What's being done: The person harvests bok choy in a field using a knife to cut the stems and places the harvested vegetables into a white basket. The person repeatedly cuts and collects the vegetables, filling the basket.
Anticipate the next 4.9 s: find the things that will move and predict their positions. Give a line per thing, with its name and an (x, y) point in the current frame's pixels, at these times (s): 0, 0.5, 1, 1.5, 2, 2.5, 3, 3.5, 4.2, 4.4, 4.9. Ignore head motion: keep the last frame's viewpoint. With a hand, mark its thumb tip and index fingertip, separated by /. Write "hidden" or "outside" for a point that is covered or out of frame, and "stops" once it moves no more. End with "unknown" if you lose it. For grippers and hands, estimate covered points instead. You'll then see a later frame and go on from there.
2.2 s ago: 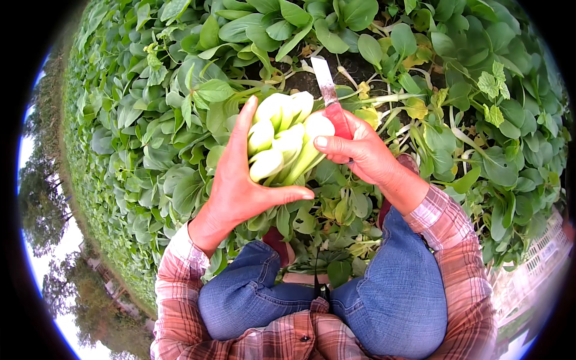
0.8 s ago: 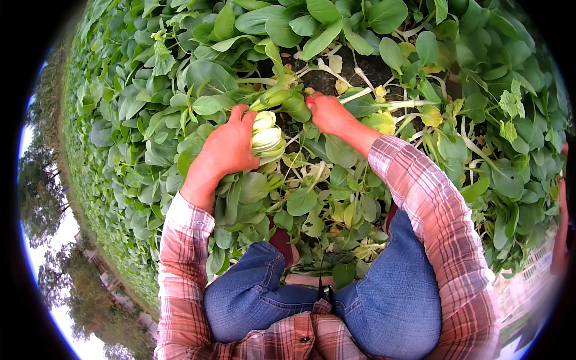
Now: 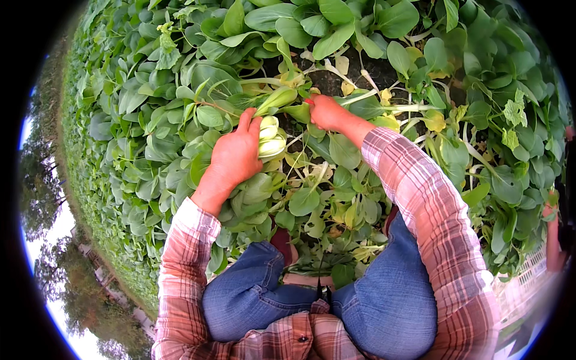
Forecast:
red-handled knife: (309, 102) (310, 111) (330, 85) (385, 91) (335, 113) (307, 135) (306, 137) (297, 139) (304, 122) (300, 125) (365, 93)
bunch of bok choy: (268, 140) (263, 150) (273, 172) (273, 171) (278, 169) (305, 221) (265, 186) (267, 191) (267, 206) (260, 211) (186, 205)
bok choy plant: (275, 100) (269, 110) (280, 101) (354, 125) (311, 172) hidden hidden hidden hidden hidden hidden
bok choy plant: hidden hidden hidden hidden hidden (265, 142) (267, 142) (268, 147) (270, 154) (269, 152) (318, 143)
left hand: (253, 160)/(255, 120) (251, 170)/(251, 128) (256, 186)/(270, 146) (280, 191)/(272, 143) (300, 183)/(272, 128) (297, 244)/(302, 166) (265, 196)/(250, 138) (267, 207)/(258, 154) (263, 224)/(258, 164) (255, 231)/(250, 163) (184, 228)/(173, 189)
right hand: (312, 111)/(307, 106) (308, 119)/(308, 110) (322, 89)/(320, 87) (386, 102)/(361, 99) (315, 158)/(309, 138) (318, 143)/(316, 143) (312, 143)/(315, 144) (306, 148)/(307, 147) (296, 144)/(300, 134) (297, 146)/(300, 141) (359, 138)/(350, 108)

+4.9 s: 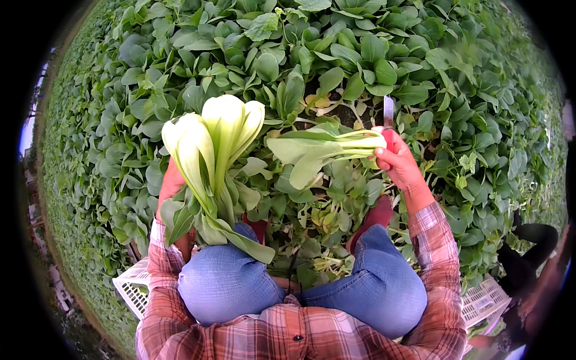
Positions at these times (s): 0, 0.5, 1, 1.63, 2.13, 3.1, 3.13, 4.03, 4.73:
red-handled knife: (388, 124) (155, 43) (54, 222) (94, 242) (105, 245) (106, 238) (108, 240) (324, 161) (317, 132)
bunch of bok choy: (212, 148) (145, 178) (103, 261) (127, 329) outside (223, 346) (224, 347) hidden hidden
bok choy plant: (340, 147) (205, 136) hidden hidden hidden hidden hidden hidden hidden
left hand: (206, 166)/(202, 131) (139, 208)/(140, 143) (124, 301)/(96, 263) (138, 334)/(117, 326) outside/(204, 355) (243, 354)/(230, 335) (244, 352)/(232, 335) (150, 255)/(148, 251) (275, 117)/(277, 107)
right hand: (377, 147)/(373, 130) (153, 140)/(172, 84) (68, 237)/(72, 211) (100, 249)/(105, 241) (118, 253)/(120, 247) (119, 246)/(122, 239) (120, 248)/(123, 241) (328, 167)/(331, 164) (316, 136)/(318, 139)

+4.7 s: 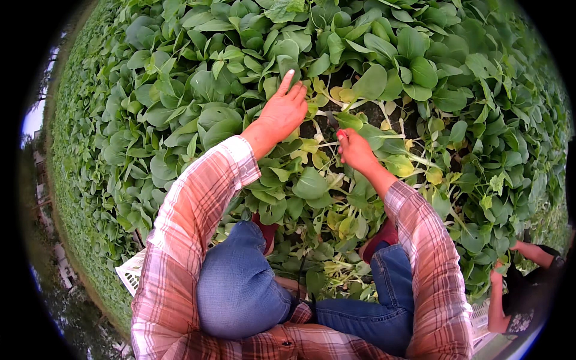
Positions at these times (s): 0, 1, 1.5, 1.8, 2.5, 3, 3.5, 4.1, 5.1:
red-handled knife: (338, 130) (317, 132) (326, 118) (328, 121) (311, 178) (304, 182) (318, 151) (323, 117) (311, 186)
bunch of bok choy: hidden (296, 117) (296, 128) (300, 143) (280, 198) (278, 188) (264, 162) (257, 129) (265, 206)
bok choy plant: hidden hidden hidden hidden (284, 171) (284, 169) (293, 155) (299, 160) hidden
left hand: (294, 112)/(297, 100) (279, 122)/(282, 116) (281, 140)/(284, 129) (294, 153)/(313, 123) (264, 203)/(279, 182) (259, 195)/(273, 175) (268, 174)/(267, 151) (275, 153)/(275, 126) (252, 219)/(267, 194)
right hand: (337, 135)/(339, 137) (319, 134)/(321, 133) (311, 129)/(315, 129) (318, 143)/(320, 135) (315, 185)/(317, 184) (305, 185)/(307, 184) (307, 167)/(308, 165) (313, 154)/(308, 132) (313, 190)/(313, 188)

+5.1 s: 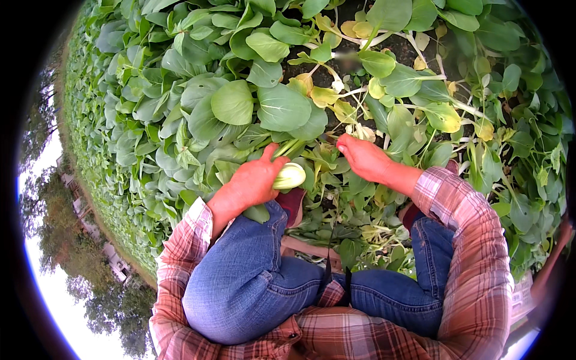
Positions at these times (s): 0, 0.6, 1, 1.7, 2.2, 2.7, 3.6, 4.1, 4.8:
red-handled knife: (338, 145) (323, 142) (338, 139) (373, 95) (319, 105) (329, 92) (301, 93) (321, 153) (304, 145)
bunch of bok choy: (286, 176) (290, 180) (285, 184) (246, 143) (287, 147) (289, 148) (270, 148) (267, 184) (264, 181)
bok choy plant: (290, 148) (293, 150) (295, 150) (370, 158) hidden hidden hidden hidden hidden
left hand: (274, 193)/(287, 162) (276, 194)/(287, 164) (276, 198)/(288, 165) (264, 162)/(258, 123) (310, 176)/(282, 114) (304, 165)/(288, 121) (276, 155)/(282, 126) (257, 200)/(272, 159) (255, 195)/(258, 165)
right hand: (340, 150)/(341, 147) (329, 148)/(327, 141) (333, 150)/(338, 150) (371, 116)/(363, 117) (314, 128)/(320, 124) (310, 133)/(312, 111) (295, 121)/(290, 105) (323, 156)/(325, 152) (306, 147)/(306, 144)

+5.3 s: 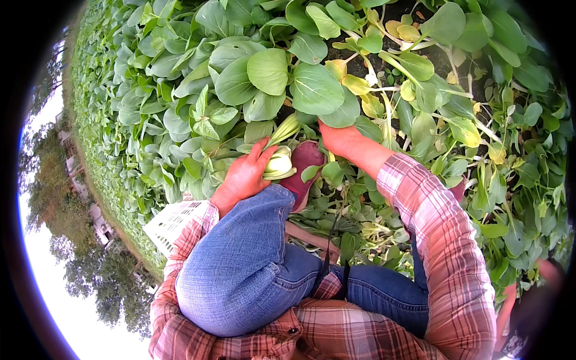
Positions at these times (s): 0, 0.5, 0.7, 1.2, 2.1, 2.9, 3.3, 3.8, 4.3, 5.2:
red-handled knife: (327, 129) (335, 125) (339, 124) (341, 119) (311, 76) (313, 88) (313, 86) (314, 83) (336, 74) (314, 71)
bunch of bok choy: (277, 164) (274, 171) (272, 177) (298, 166) (270, 125) (259, 124) (259, 125) (257, 132) (263, 161) (276, 130)
bok choy plant: (283, 131) (289, 136) (293, 136) (331, 149) hidden hidden hidden hidden hidden hidden
bok choy plant: hidden hidden hidden hidden (278, 78) (268, 84) (268, 86) (268, 89) (278, 95) hidden
left hand: (265, 180)/(274, 147) (263, 186)/(271, 153) (260, 193)/(274, 154) (295, 199)/(320, 148) (242, 134)/(257, 104) (235, 133)/(248, 103) (237, 134)/(249, 104) (236, 136)/(244, 111) (246, 173)/(258, 131) (261, 158)/(285, 99)
right hand: (321, 126)/(320, 119) (311, 120)/(311, 127) (319, 124)/(321, 118) (336, 163)/(328, 137) (317, 86)/(314, 88) (315, 92)/(317, 89) (310, 92)/(310, 86) (314, 89)/(320, 94) (320, 88)/(322, 82) (312, 80)/(313, 72)

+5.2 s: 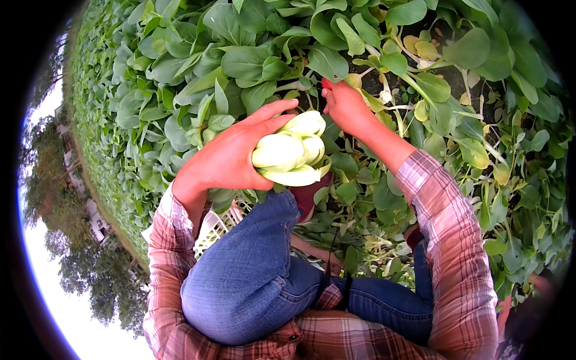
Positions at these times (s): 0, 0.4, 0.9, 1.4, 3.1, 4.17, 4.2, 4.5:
red-handled knife: (325, 84) (310, 88) (305, 88) (317, 83) (322, 85) (311, 63) (311, 64) hidden
bunch of bok choy: (288, 151) (278, 116) (278, 120) (271, 146) (292, 141) (275, 90) stops
bok choy plant: hidden (276, 83) (277, 85) (287, 96) hidden hidden hidden hidden
left hand: (272, 180)/(298, 118) (260, 138)/(268, 94) (262, 140)/(266, 99) (257, 169)/(270, 117) (270, 166)/(294, 107) (256, 108)/(262, 71) (256, 108)/(263, 71) (256, 113)/(260, 75)
right hand: (323, 94)/(323, 84) (317, 104)/(311, 85) (315, 104)/(309, 85) (308, 82)/(305, 80) (325, 92)/(325, 78) (316, 72)/(310, 52) (317, 72)/(310, 53) (314, 72)/(303, 58)

